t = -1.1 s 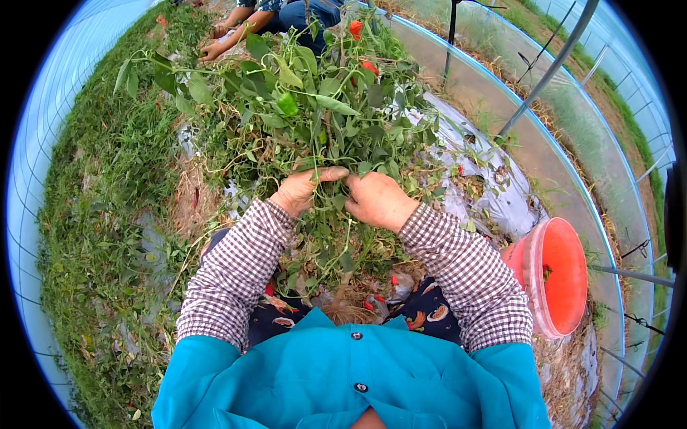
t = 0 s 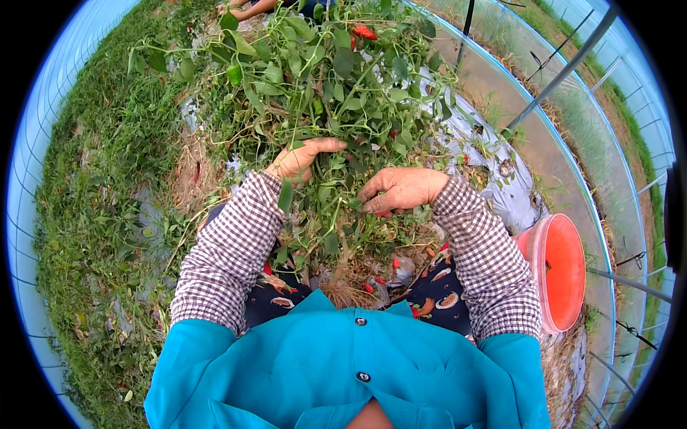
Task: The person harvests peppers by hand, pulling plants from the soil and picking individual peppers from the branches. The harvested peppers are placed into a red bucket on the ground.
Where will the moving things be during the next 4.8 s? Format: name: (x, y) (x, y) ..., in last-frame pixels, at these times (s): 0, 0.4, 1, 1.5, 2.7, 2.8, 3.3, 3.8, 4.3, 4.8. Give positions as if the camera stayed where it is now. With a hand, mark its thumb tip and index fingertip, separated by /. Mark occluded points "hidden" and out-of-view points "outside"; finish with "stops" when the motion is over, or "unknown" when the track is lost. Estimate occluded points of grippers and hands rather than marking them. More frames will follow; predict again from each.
uprooted leafy pepper plant: (317, 118) (320, 112) (321, 109) (341, 125) (363, 132) (359, 126) (325, 97) (324, 85) (386, 70) (396, 92)
handful of red and green peppers: (383, 212) (381, 215) (377, 219) (373, 224) (459, 111) (486, 129) (576, 213) (442, 136) (485, 132) (465, 149)
left hand: (335, 146)/(346, 146) (350, 159)/(353, 153) (344, 157)/(347, 150) (352, 159)/(351, 151) (350, 172)/(328, 147) (348, 170)/(335, 147) (311, 127)/(332, 128) (296, 119)/(320, 118) (365, 130)/(383, 131) (362, 153)/(373, 154)
right hand: (369, 208)/(363, 205) (358, 151)/(357, 152) (358, 164)/(368, 164) (350, 203)/(337, 193) (459, 122)/(465, 117) (470, 126)/(478, 125) (571, 202)/(577, 201) (448, 125)/(439, 126) (465, 131)/(490, 117) (461, 157)/(464, 138)

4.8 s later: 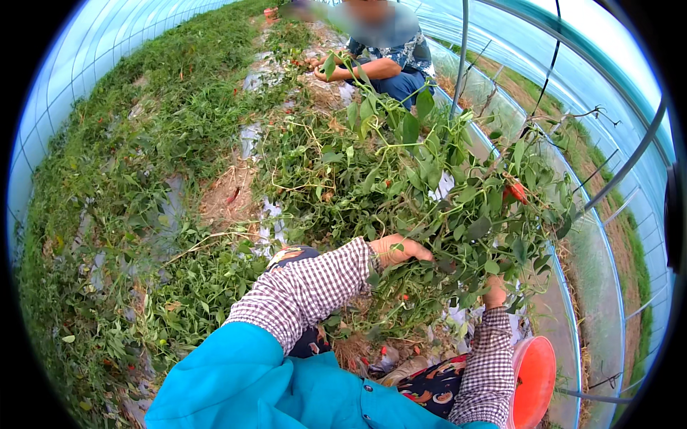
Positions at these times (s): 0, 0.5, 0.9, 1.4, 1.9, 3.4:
uprooted leafy pepper plant: (456, 214) (427, 220) (420, 193) (575, 280) (515, 217) (425, 215)
handful of red and green peppers: (494, 271) (477, 279) (465, 284) (498, 333) (526, 380) (526, 380)
left hand: (430, 256)/(431, 258) (404, 265)/(403, 266) (408, 242)/(414, 242) (549, 326)/(560, 296) (480, 246)/(488, 255) (396, 222)/(404, 225)
right hand: (482, 277)/(488, 262) (466, 259)/(466, 256) (468, 276)/(465, 274) (546, 305)/(542, 292) (515, 272)/(506, 264) (453, 247)/(448, 237)

